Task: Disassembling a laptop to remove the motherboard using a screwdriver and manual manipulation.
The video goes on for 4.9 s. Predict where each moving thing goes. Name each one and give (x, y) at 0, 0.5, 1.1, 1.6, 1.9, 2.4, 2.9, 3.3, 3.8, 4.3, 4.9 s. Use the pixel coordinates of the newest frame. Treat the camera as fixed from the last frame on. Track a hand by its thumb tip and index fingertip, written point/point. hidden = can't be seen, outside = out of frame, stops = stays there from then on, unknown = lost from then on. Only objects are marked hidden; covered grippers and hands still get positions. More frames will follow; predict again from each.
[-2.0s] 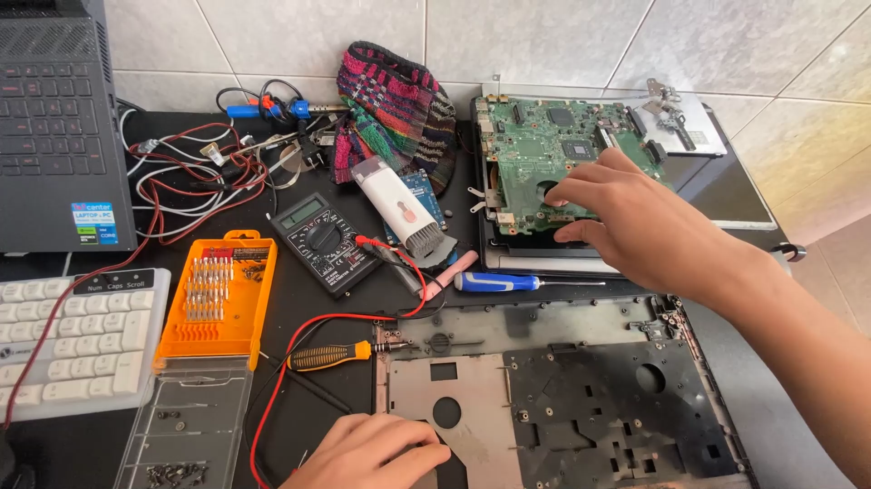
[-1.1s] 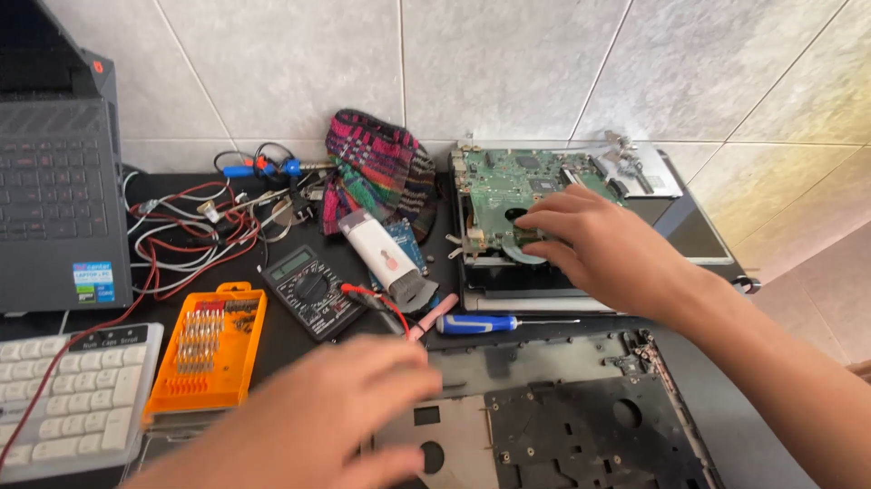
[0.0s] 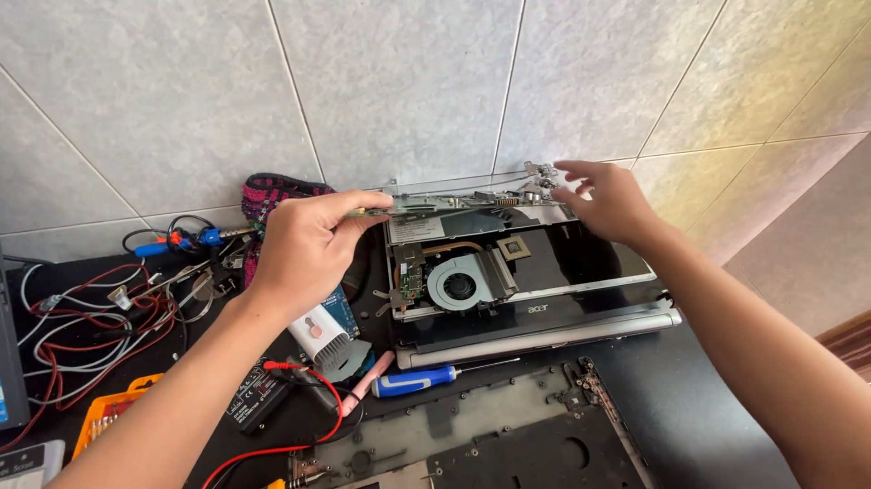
green motherboard: (449, 206) (434, 167) (428, 166) (436, 178) (426, 169) (417, 167) (401, 159) (405, 154) (481, 211) (481, 231) (480, 240)
long metal bracket with perforated tab: (456, 212) (456, 212) (456, 212) (456, 212) (456, 212) (456, 212) (404, 221) (408, 212) (587, 268) (587, 407) outside
short metal bracket: hidden hidden hidden (575, 208) (570, 196) hidden hidden hidden hidden hidden (537, 477)
left hand: (368, 213)/(388, 212) (354, 195)/(363, 194) (347, 192)/(356, 191) (355, 201)/(368, 202) (349, 194)/(358, 198) (342, 194)/(348, 192) (323, 188)/(331, 190) (326, 187)/(342, 181) (399, 252)/(435, 229) (386, 280)/(445, 257) (432, 441)/(441, 427)
right hand: (557, 194)/(555, 166) (549, 207)/(553, 176) (541, 209)/(543, 175) (561, 205)/(556, 172) (566, 174)/(549, 168) (460, 209)/(449, 195) (451, 215)/(449, 211) (472, 205)/(473, 195) (613, 265)/(619, 274) (579, 396)/(592, 418) outside

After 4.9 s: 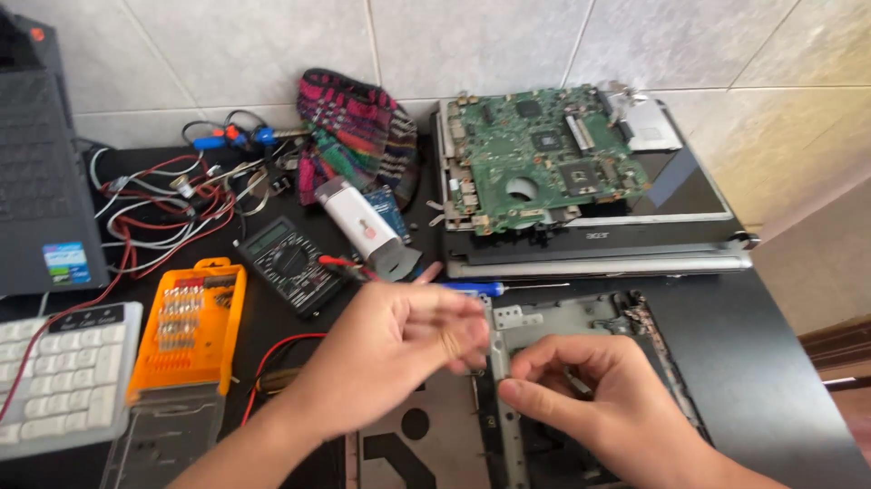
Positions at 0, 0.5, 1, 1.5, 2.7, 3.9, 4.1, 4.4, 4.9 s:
long metal bracket with perforated tab: (506, 394) (342, 464) (310, 442) (321, 444) (310, 436) (371, 432) (376, 432) (373, 434) (363, 443)
short metal bracket: (577, 382) hidden hidden hidden hidden (663, 302) (678, 312) (645, 315) (635, 314)
yellow and black screwdriver: (276, 382) (276, 382) (276, 382) (292, 358) (283, 338) (272, 346) stops
left hand: (486, 329)/(490, 324) (367, 404)/(375, 395) (348, 379)/(344, 347) (334, 367)/(334, 341) (306, 344)/(302, 351) (366, 375)/(377, 360) (370, 373)/(381, 363) (369, 375)/(380, 371) (370, 382)/(380, 378)
right hand: (503, 387)/(512, 395) (405, 390)/(407, 379) (379, 367)/(381, 362) (381, 366)/(386, 363) (377, 360)/(373, 358) (676, 284)/(668, 279) (676, 295)/(668, 288) (654, 303)/(648, 301) (650, 306)/(637, 299)

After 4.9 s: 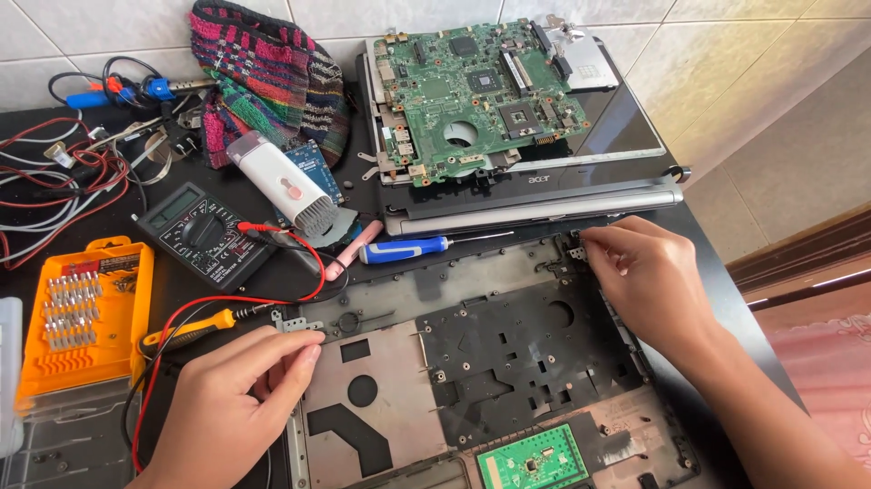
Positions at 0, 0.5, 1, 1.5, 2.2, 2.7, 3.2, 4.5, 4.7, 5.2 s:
green motherboard: (476, 98) (476, 98) (476, 98) (476, 98) (476, 98) (474, 94) (452, 45) outside outside (484, 46)
long metal bracket with perforated tab: (294, 421) (296, 423) (296, 424) (293, 427) (290, 351) (281, 338) stops
thin metal hinge rail: hidden hidden hidden hidden hidden hidden hidden (504, 51) (512, 42) (591, 77)
left hand: (311, 354)/(322, 349) (314, 356)/(324, 349) (313, 359)/(324, 354) (313, 361)/(323, 354) (309, 359)/(321, 357) (315, 302)/(333, 282) (352, 109)/(353, 54) outside outside (395, 73)/(430, 39)
right hand: (594, 247)/(582, 241) (586, 247)/(584, 242) (589, 240)/(582, 233) (577, 250)/(577, 242) (583, 235)/(580, 214) (533, 153)/(489, 120) (547, 61)/(520, 48) (571, 53)/(555, 23) (574, 29)/(563, 18) (692, 71)/(687, 54)

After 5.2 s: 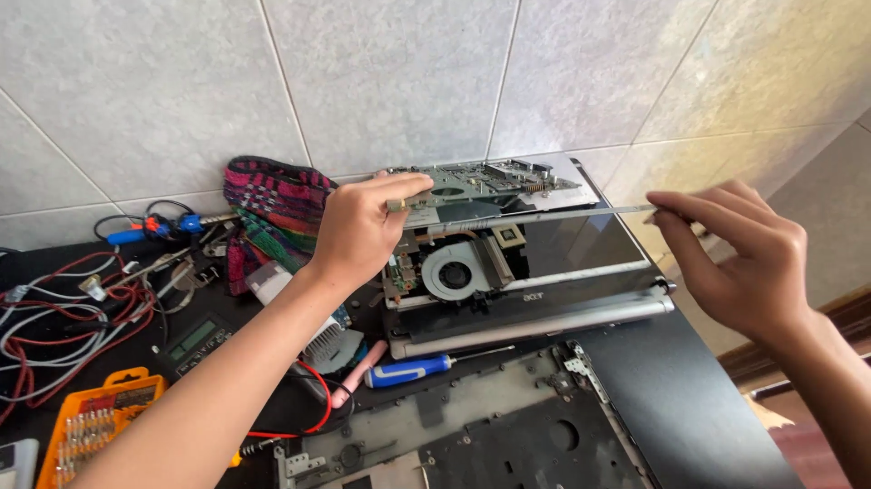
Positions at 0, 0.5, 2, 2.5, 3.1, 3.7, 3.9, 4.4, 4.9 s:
green motherboard: (476, 187) (482, 209) stops
thin metal hinge rail: (572, 215) (610, 314) (457, 453) outside outside (257, 390) (287, 377) (294, 275) (286, 307)
left hand: (400, 208)/(430, 182) (409, 248)/(450, 224) (410, 478)/outside outside outside outside (255, 469)/(274, 479) (293, 356)/(321, 369) (288, 375)/(317, 387)
right hand: (659, 212)/(652, 201) (657, 331)/(638, 317) (486, 472)/(466, 457) outside outside (373, 483)/(376, 435) outside/(371, 456) (341, 476)/(353, 451) (351, 474)/(353, 449)

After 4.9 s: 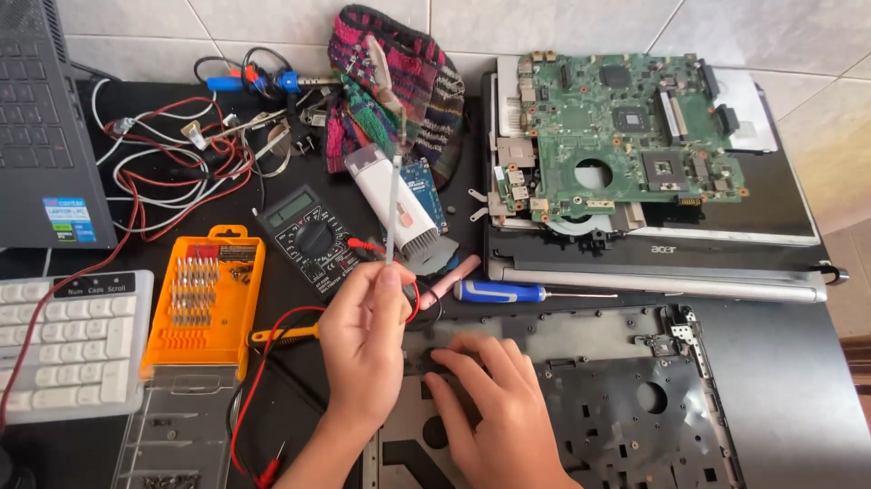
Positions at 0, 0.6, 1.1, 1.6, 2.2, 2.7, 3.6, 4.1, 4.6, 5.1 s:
long metal bracket with perforated tab: (372, 455) (372, 455) (372, 455) (372, 455) (372, 455) (372, 455) (440, 472) (430, 477) outside outside
thin metal hinge rail: (393, 204) (371, 208) (375, 195) (347, 263) (330, 375) (425, 417) (455, 384) (451, 373) (451, 375) (442, 382)
laptop chassis frame: (558, 421) (558, 421) (558, 421) (563, 470) outside outside outside outside outside outside
left hand: (389, 275)/(413, 292) (376, 271)/(403, 285) (380, 272)/(389, 245) (346, 331)/(370, 292) (331, 408)/(354, 344) (405, 454)/(430, 386) outside/(467, 428) (453, 448)/(458, 363) (452, 426)/(468, 414) (449, 411)/(407, 463)
right hand: (432, 379)/(435, 356) (433, 374)/(432, 362) (433, 376)/(430, 361) (420, 415)/(437, 329) (454, 441)/(468, 357) outside/(515, 388) (520, 465)/(530, 354) (506, 458)/(511, 369) (455, 386)/(440, 348) (434, 387)/(448, 386)

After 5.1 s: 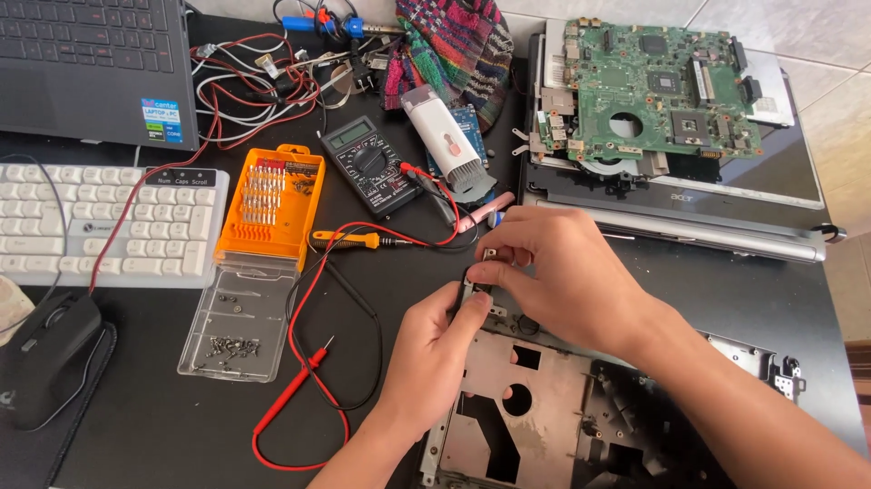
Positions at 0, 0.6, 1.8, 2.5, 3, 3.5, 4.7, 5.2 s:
long metal bracket with perforated tab: (444, 401) (442, 414) (454, 410) (450, 425) (455, 432) (448, 440) (458, 409) (467, 402)
thin metal hinge rail: (479, 268) (480, 271) (493, 279) (494, 281) (498, 287) (497, 287) (501, 290) (502, 296)
laptop chassis frame: (612, 428) (611, 426) (626, 425) (626, 417) (635, 422) (626, 423) (628, 428) (644, 428)
left hand: (482, 294)/(443, 330) (486, 294)/(445, 332) (499, 293)/(464, 329) (495, 290)/(478, 336) (503, 305)/(503, 337) (502, 311)/(481, 342) (507, 309)/(484, 341) (509, 319)/(508, 337)
right hand: (472, 269)/(483, 272) (478, 267)/(485, 266) (501, 276)/(491, 300) (483, 297)/(491, 295) (481, 307)/(494, 297) (477, 306)/(492, 298) (516, 291)/(523, 321) (521, 293)/(519, 323)

